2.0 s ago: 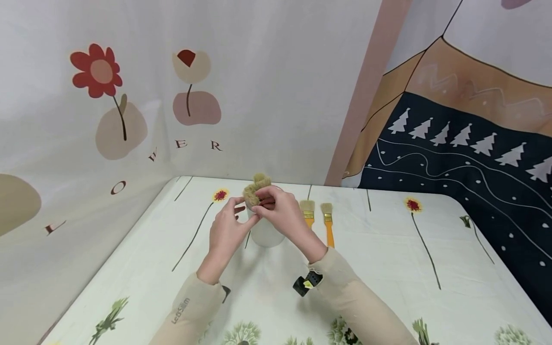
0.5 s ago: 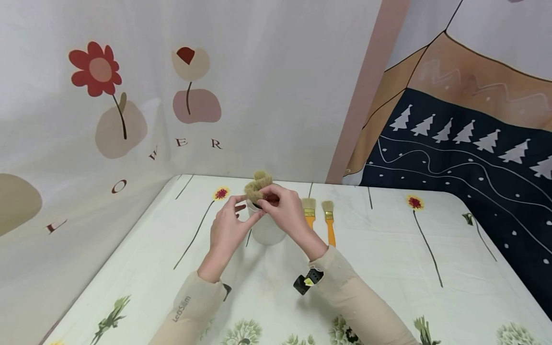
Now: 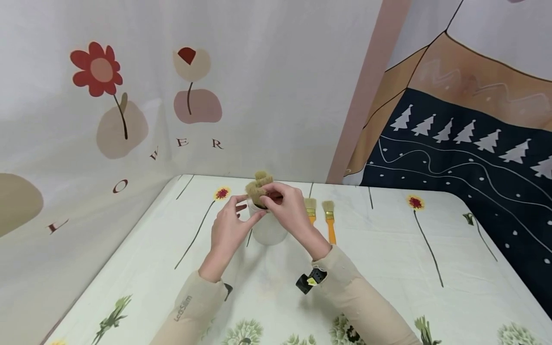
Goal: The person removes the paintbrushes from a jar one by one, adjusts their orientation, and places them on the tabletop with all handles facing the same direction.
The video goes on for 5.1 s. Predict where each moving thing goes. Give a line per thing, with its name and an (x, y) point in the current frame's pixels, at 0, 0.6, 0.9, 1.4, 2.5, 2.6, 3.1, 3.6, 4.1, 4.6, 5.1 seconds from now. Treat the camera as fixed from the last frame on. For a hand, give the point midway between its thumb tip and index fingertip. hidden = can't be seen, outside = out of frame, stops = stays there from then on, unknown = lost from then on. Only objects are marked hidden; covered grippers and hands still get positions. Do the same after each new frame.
wide orange-handled paintbrush: (259, 198) (262, 197) (263, 195) (267, 192) (280, 181) (282, 180) (290, 175) (300, 170) (313, 167) (327, 167) (338, 174)
right hand: (252, 195) (255, 191) (257, 188) (262, 184) (282, 170) (283, 169) (296, 163) (310, 156) (323, 153) (336, 153) (345, 159)

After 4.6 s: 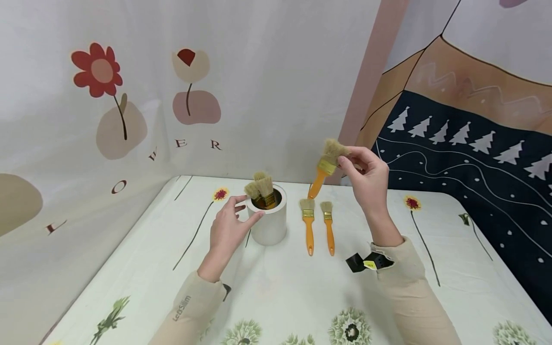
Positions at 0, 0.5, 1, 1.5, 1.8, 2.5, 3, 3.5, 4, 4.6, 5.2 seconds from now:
wide orange-handled paintbrush: (325, 168) (335, 176) (342, 189) (340, 198) (342, 203) (347, 210) (346, 216) (346, 221) stops
right hand: (335, 154) (343, 160) (349, 166) (348, 174) (349, 177) (351, 187) (348, 196) (346, 202) stops

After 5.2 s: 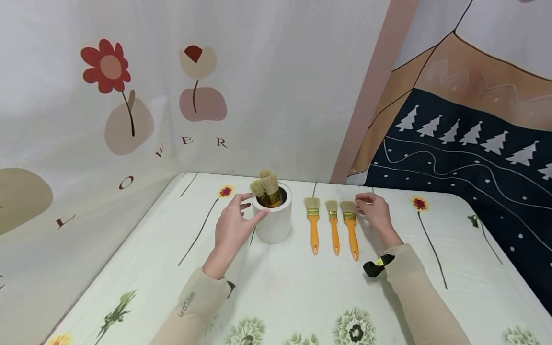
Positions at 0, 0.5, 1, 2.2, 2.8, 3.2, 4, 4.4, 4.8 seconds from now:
right hand: (351, 198) (345, 197) (339, 196) (314, 190) (301, 189) (293, 189) (280, 188) (270, 189) (264, 192)

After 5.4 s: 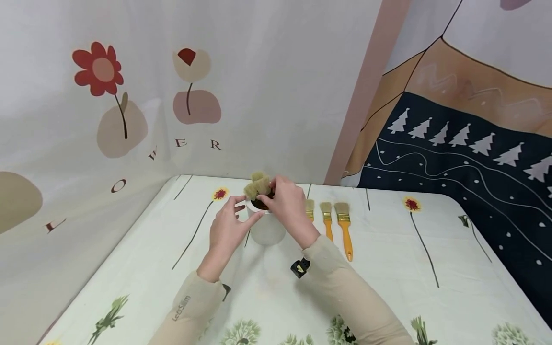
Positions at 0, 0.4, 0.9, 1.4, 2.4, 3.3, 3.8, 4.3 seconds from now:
wide orange-handled paintbrush: (264, 190) (265, 190) (264, 190) (266, 191) (273, 190) (274, 190) (274, 187) (280, 183)
paintbrush with tan bristles: (252, 193) (255, 192) (259, 192) (257, 194) (265, 199) (257, 198) stops
right hand: (257, 194) (260, 193) (259, 193) (258, 193) (256, 193) (261, 188) (269, 177) (277, 170)

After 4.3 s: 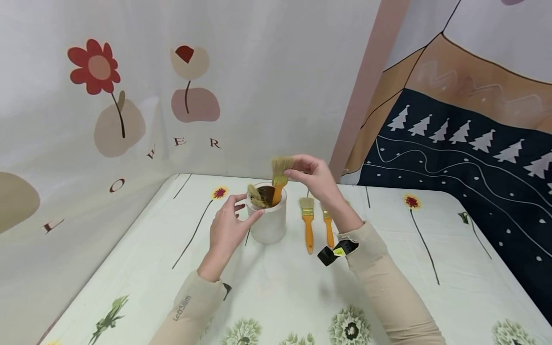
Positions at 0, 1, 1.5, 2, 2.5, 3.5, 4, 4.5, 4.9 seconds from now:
wide orange-handled paintbrush: (279, 181) (298, 168) (317, 167) (335, 171) (346, 175) (362, 197) (362, 206) (362, 215) (362, 220)
right hand: (277, 169) (304, 152) (324, 148) (342, 151) (352, 155) (362, 173) (360, 182) (361, 190) (360, 196)

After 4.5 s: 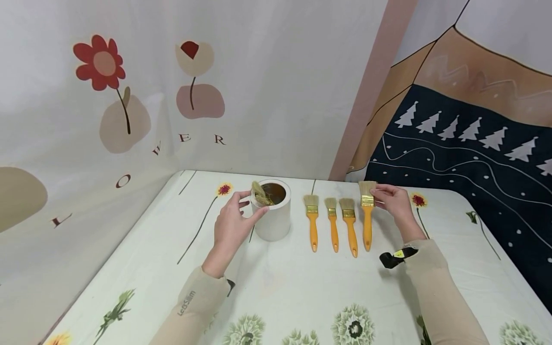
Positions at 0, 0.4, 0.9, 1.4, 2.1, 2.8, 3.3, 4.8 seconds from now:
wide orange-handled paintbrush: (367, 213) (367, 218) (368, 224) stops
right hand: (366, 188) (365, 194) (365, 202) (365, 203) (365, 198) (355, 196) (338, 192) (283, 194)

